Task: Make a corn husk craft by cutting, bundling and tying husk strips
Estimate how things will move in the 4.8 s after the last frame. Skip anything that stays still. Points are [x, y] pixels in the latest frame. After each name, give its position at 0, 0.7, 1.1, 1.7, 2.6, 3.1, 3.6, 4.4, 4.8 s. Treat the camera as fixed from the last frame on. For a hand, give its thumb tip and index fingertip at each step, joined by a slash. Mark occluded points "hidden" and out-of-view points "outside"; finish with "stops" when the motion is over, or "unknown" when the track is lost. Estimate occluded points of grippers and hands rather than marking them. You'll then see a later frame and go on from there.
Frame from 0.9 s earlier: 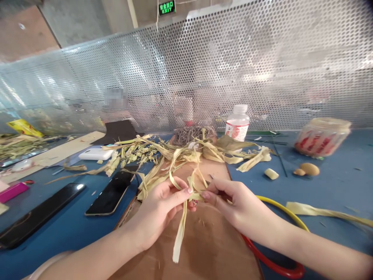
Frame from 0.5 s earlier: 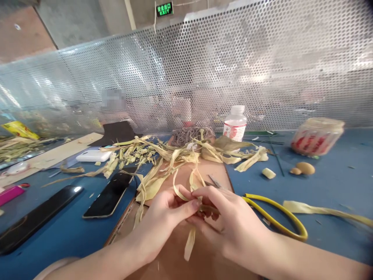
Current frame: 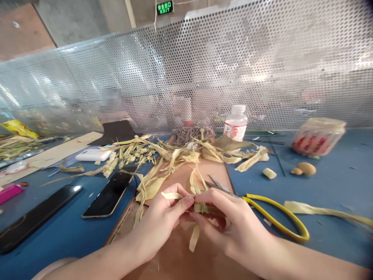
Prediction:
knotted corn husk strips: [199, 206] [200, 208] [202, 209] [200, 201] [192, 193] [193, 195] [189, 188] stops
left hand: [195, 195]/[193, 209] [192, 196]/[191, 208] [195, 198]/[192, 209] [196, 196]/[198, 199] [187, 189]/[192, 192] [191, 195]/[193, 198] [190, 196]/[190, 185] [192, 196]/[193, 191] [193, 196]/[195, 195]
right hand: [200, 218]/[191, 206] [204, 220]/[194, 211] [204, 219]/[201, 216] [203, 212]/[201, 197] [207, 220]/[192, 193] [205, 234]/[192, 202] [205, 224]/[194, 191] [208, 231]/[197, 190] [209, 230]/[196, 190]

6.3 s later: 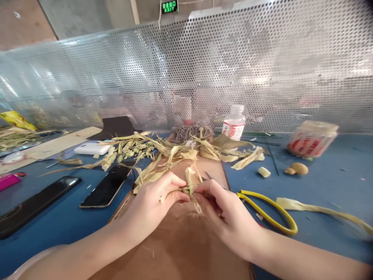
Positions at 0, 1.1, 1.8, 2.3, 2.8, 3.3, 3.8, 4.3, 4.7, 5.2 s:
knotted corn husk strips: [191, 189] [192, 188] [191, 185] [188, 182] [183, 188] [188, 177] [191, 174] [181, 180] [179, 182] [185, 182]
left hand: [183, 193]/[185, 189] [185, 190]/[182, 198] [186, 186]/[180, 193] [183, 184]/[178, 189] [179, 187]/[172, 185] [182, 184]/[179, 168] [192, 184]/[184, 165] [179, 196]/[175, 174] [177, 199]/[177, 173] [182, 196]/[182, 170]
right hand: [200, 198]/[195, 198] [200, 193]/[195, 192] [201, 190]/[192, 186] [203, 185]/[191, 176] [196, 190]/[188, 176] [200, 180]/[197, 166] [198, 178]/[198, 170] [192, 185]/[191, 175] [190, 186]/[189, 171] [192, 184]/[190, 171]

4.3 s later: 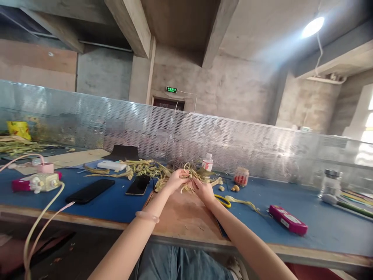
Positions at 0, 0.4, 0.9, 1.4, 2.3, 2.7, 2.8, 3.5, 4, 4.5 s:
left hand: [192, 180]/[190, 174] [192, 180]/[191, 173] [193, 181]/[192, 173] [190, 174]/[193, 177] [192, 177]/[191, 179] [192, 176]/[191, 179] [192, 176]/[191, 179] [193, 179]/[191, 180] [193, 184]/[192, 183] [190, 174]/[189, 173]
right hand: [194, 182]/[192, 180] [194, 180]/[193, 176] [194, 180]/[192, 177] [193, 182]/[191, 176] [192, 184]/[190, 181] [193, 184]/[190, 182] [193, 184]/[190, 182] [194, 184]/[192, 184] [197, 185]/[194, 184] [186, 185]/[187, 190]

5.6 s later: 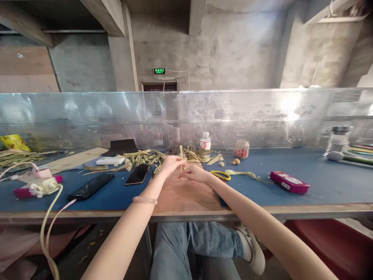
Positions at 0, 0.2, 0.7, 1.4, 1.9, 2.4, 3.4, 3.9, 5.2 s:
left hand: [186, 161]/[185, 162] [185, 161]/[184, 161] [189, 165]/[187, 164] [178, 149]/[185, 160] [186, 157]/[186, 161] [186, 161]/[185, 163] [181, 159]/[182, 161] [183, 160]/[184, 162] [184, 160]/[184, 163]
right hand: [180, 175]/[180, 179] [187, 163]/[185, 162] [182, 170]/[180, 156] [185, 166]/[183, 158] [185, 166]/[183, 159] [186, 165]/[183, 161] [191, 165]/[185, 163] [192, 164]/[189, 164] [185, 165]/[185, 164]

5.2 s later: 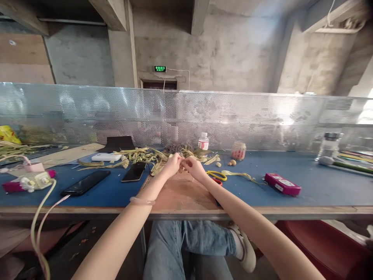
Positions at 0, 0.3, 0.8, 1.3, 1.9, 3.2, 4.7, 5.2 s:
right hand: [183, 164]/[183, 163] [183, 164]/[184, 164] [183, 165]/[185, 167] [186, 164]/[182, 160] [187, 165]/[182, 160] [188, 160]/[184, 159] stops

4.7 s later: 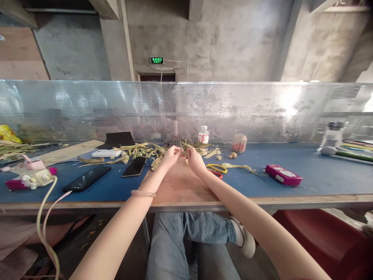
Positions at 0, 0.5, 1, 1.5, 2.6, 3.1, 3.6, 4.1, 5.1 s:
left hand: [182, 151]/[182, 153] [180, 151]/[179, 152] [180, 151]/[180, 153] [180, 152]/[178, 152] [184, 156]/[184, 155] stops
right hand: [188, 152]/[186, 153] [188, 153]/[186, 152] [185, 157]/[182, 152] [184, 158]/[182, 154] [188, 154]/[188, 151] [189, 157]/[185, 150] [189, 161]/[184, 152] stops

